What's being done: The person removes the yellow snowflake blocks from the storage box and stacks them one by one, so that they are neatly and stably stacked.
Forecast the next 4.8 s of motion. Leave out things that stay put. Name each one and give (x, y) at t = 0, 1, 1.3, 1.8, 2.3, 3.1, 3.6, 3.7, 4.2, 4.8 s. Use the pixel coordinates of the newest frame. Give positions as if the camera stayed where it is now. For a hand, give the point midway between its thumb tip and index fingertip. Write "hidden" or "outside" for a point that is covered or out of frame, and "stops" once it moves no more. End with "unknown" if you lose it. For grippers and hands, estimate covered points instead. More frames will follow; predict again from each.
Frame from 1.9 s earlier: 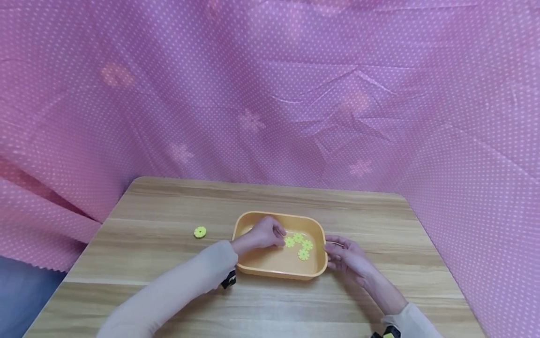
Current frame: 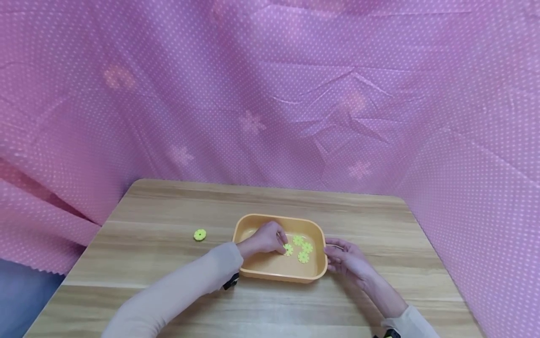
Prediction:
yellow snowflake block: (288, 250) (282, 248) (276, 244) (261, 232) (237, 225) (202, 236) stops
left hand: (282, 249) (275, 246) (269, 241) (254, 230) (229, 222) (194, 236) stops

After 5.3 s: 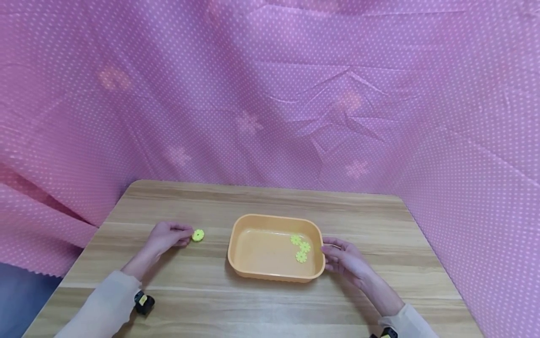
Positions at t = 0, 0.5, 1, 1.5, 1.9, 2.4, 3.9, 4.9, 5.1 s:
left hand: (190, 231) (206, 222) (240, 225) (267, 234) (279, 239) (289, 243) (299, 260) (296, 258) (294, 256)

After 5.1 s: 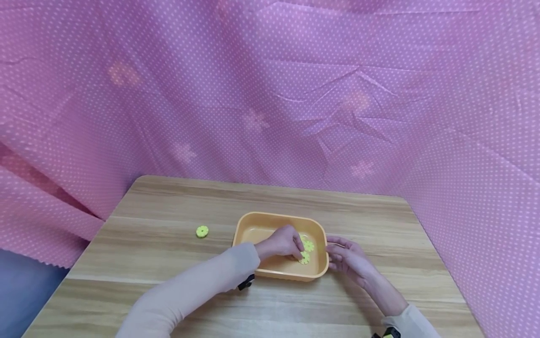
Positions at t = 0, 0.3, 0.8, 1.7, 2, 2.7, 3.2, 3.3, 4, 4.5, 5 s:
yellow snowflake block: (305, 258) (302, 256) (297, 250) (280, 242) (272, 237) (243, 227) (220, 224) (216, 224) (202, 230) stops
left hand: (298, 256) (296, 254) (291, 248) (274, 240) (265, 235) (237, 225) (213, 222) (209, 222) (196, 230) stops

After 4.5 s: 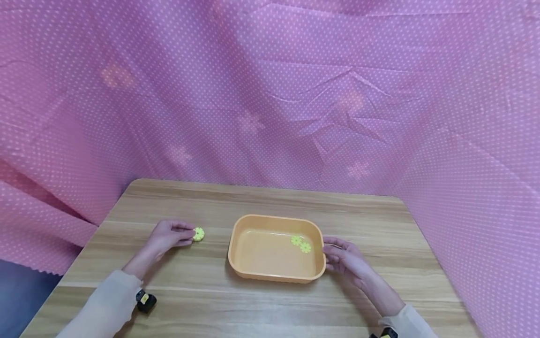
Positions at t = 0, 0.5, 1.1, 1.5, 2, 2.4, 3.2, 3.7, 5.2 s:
left hand: (192, 232) (192, 231) (192, 227) (207, 222) (241, 224) (265, 228) (285, 235) (290, 241) (295, 246)

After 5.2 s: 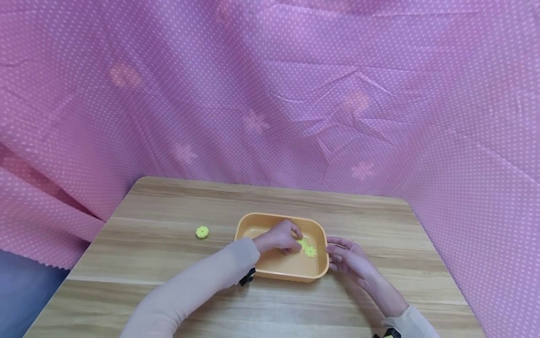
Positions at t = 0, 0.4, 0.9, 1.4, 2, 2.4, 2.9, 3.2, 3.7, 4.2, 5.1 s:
yellow snowflake block: (301, 242) (302, 247) (301, 255) (298, 257) (295, 257) (290, 254) (280, 245) (271, 240) (252, 231) (223, 225) (202, 228)
left hand: (297, 245) (297, 247) (296, 257) (294, 258) (291, 256) (287, 251) (276, 243) (266, 237) (246, 227) (219, 222) (196, 226)

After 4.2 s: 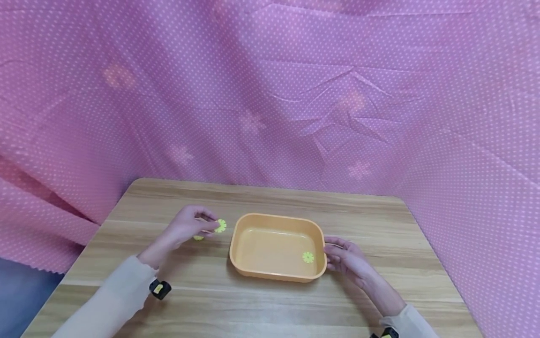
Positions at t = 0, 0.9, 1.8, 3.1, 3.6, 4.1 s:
yellow snowflake block: (220, 225) (198, 229) stops
left hand: (216, 223) (193, 227) (194, 228) (192, 228) (203, 222) (229, 222)

